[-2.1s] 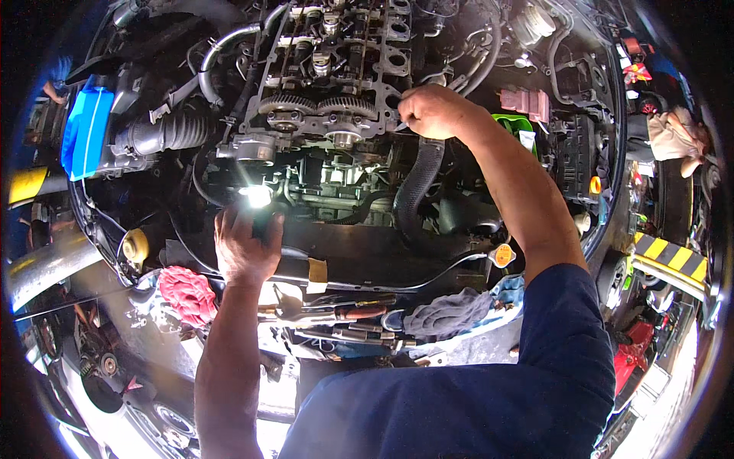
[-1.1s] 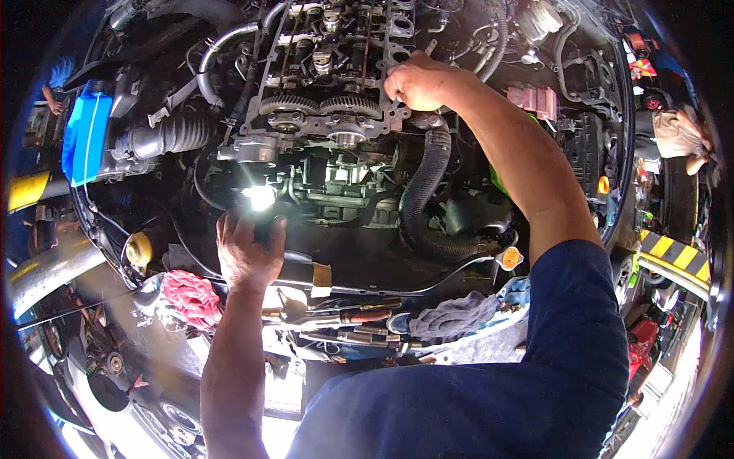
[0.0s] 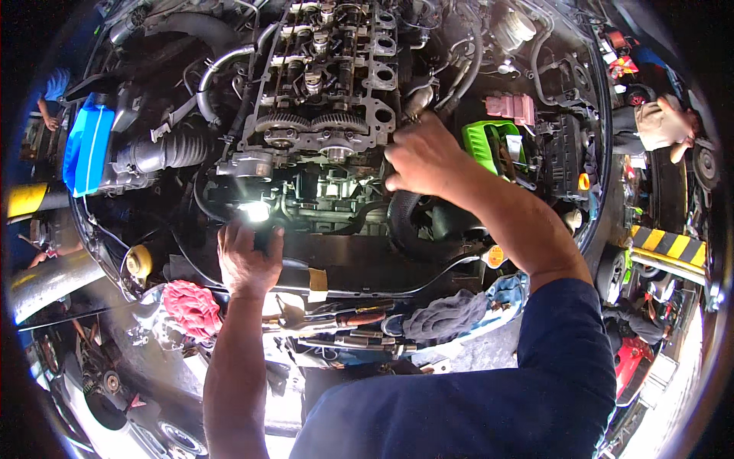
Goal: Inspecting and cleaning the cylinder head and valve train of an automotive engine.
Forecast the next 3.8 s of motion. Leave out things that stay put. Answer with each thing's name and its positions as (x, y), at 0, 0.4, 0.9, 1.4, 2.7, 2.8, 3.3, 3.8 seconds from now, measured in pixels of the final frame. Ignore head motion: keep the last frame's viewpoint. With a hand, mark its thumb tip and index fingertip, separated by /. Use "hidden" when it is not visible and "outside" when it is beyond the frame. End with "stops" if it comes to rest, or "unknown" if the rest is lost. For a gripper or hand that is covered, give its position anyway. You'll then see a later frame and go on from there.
small dark work light: (260, 234) (263, 235) (265, 232) (266, 235) (264, 240) (253, 240) (250, 218) (253, 217)
left hand: (276, 231)/(261, 218) (280, 230)/(261, 224) (282, 233)/(262, 223) (281, 233)/(261, 222) (278, 236)/(258, 222) (272, 234)/(255, 219) (261, 229)/(247, 220) (262, 226)/(247, 219)
right hand: (400, 183)/(410, 162) (415, 139)/(422, 142) (398, 108)/(391, 101) (409, 103)/(401, 102) (373, 115)/(397, 105) (362, 114)/(387, 108) (367, 103)/(368, 101) (362, 96)/(362, 92)

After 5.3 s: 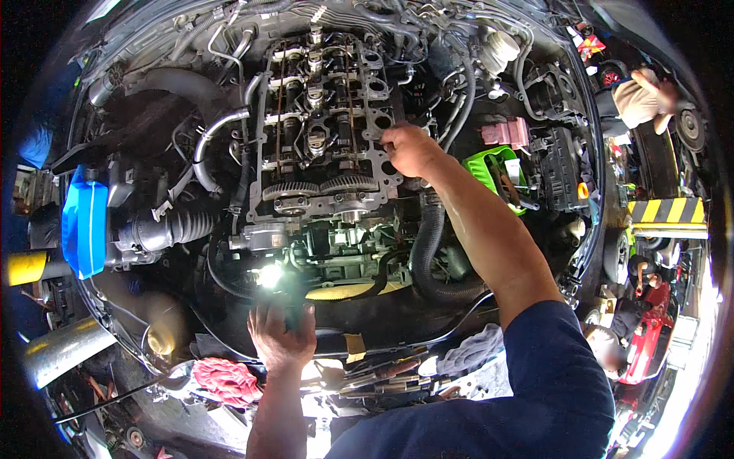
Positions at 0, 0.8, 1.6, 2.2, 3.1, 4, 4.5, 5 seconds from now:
thin metal scraper blade: (388, 147) (386, 142) (385, 138) (382, 142) (386, 108) (381, 119) (384, 128) (388, 131)
right hand: (389, 149)/(384, 144) (387, 144)/(383, 139) (385, 138)/(383, 134) (377, 144)/(376, 140) (394, 114)/(381, 107) (384, 116)/(376, 113) (387, 124)/(379, 122) (392, 130)/(384, 126)

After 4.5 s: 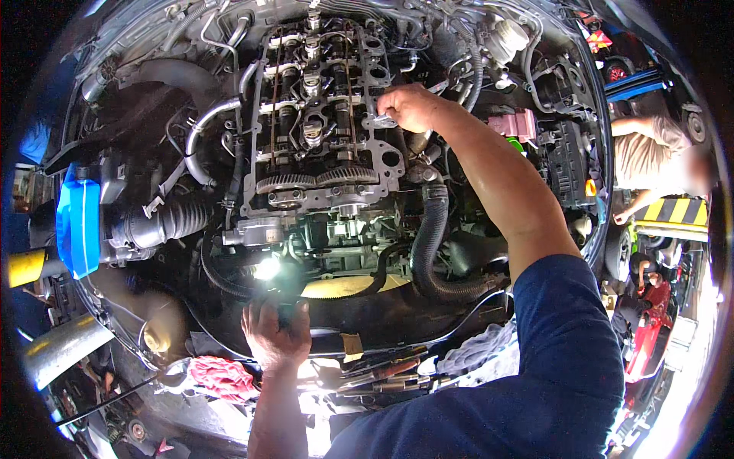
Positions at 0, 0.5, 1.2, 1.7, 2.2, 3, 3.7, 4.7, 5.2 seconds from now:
thin metal scraper blade: (385, 117) (389, 120) (387, 113) (437, 79) (380, 111) (416, 100) (391, 125) (378, 113) (380, 117)

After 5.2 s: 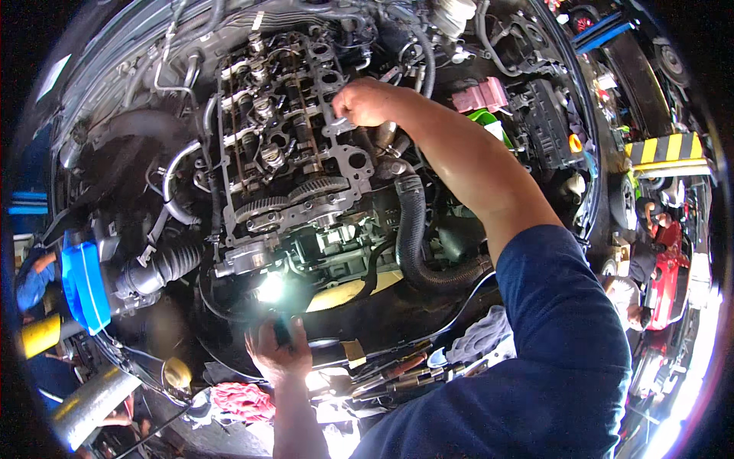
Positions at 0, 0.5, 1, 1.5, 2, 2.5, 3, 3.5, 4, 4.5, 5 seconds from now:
thin metal scraper blade: (342, 120) (328, 127) (339, 119) (347, 121) (347, 123) (350, 124) (334, 110) (334, 106) (336, 116) (343, 122) (345, 122)
right hand: (353, 120)/(343, 117) (343, 123)/(334, 120) (352, 116)/(341, 116) (355, 118)/(349, 116) (358, 120)/(351, 118) (357, 119)/(351, 118) (343, 106)/(337, 107) (345, 107)/(336, 108) (348, 117)/(339, 117) (356, 121)/(344, 121) (356, 120)/(347, 120)

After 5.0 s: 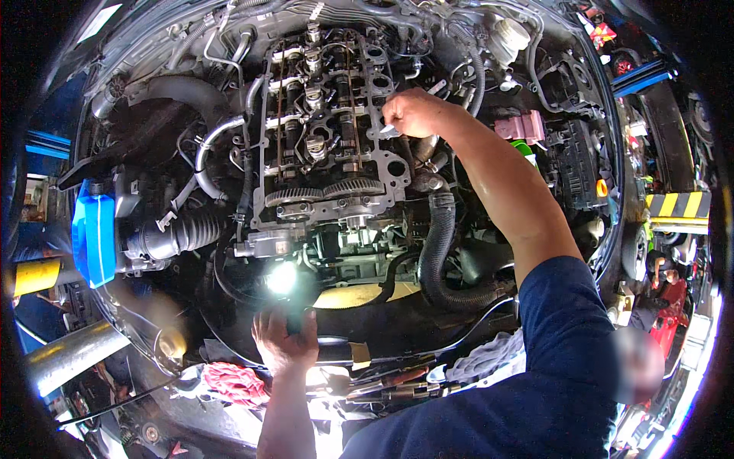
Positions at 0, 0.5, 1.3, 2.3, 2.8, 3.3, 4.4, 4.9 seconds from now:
thin metal scraper blade: (389, 129) (398, 124) (404, 124) (397, 132) (396, 131) hidden hidden hidden
small dark work light: (294, 319) (294, 319) (295, 317) (290, 315) (289, 314) (288, 300) (305, 315) hidden
left hand: (308, 314)/(293, 306) (307, 315)/(290, 305) (309, 314)/(292, 304) (304, 311)/(293, 306) (301, 307)/(291, 302) (305, 294)/(286, 287) (328, 326)/(306, 300) (339, 437)/(337, 431)
right hand: (399, 128)/(391, 126) (407, 122)/(399, 121) (418, 128)/(406, 124) (408, 129)/(414, 132) (400, 126)/(407, 126) (428, 126)/(429, 121) (441, 442)/(438, 439) (409, 440)/(416, 432)

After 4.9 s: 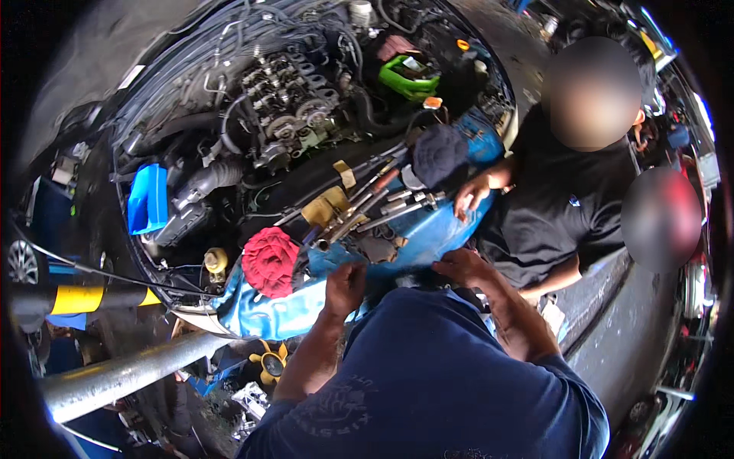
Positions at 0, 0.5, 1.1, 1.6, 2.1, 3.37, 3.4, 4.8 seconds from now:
thin metal scraper blade: hidden (396, 279) (411, 258) (389, 235) hidden (422, 222) (421, 221) (501, 112)
red rag: (271, 260) (271, 260) (268, 253) (268, 274) (372, 241) (261, 251) stops
left hand: (366, 268)/(361, 263) (389, 279)/(385, 283) (290, 260)/(281, 249) (267, 274)/(265, 264) (348, 224)/(366, 219) (288, 194)/(272, 188) (287, 191)/(271, 186) (286, 192)/(276, 198)
right hand: (438, 265)/(445, 267) (401, 285)/(398, 281) (414, 268)/(416, 262) (393, 233)/(388, 239) (371, 249)/(360, 236) (420, 229)/(415, 222) (421, 228)/(416, 222) (499, 117)/(505, 108)

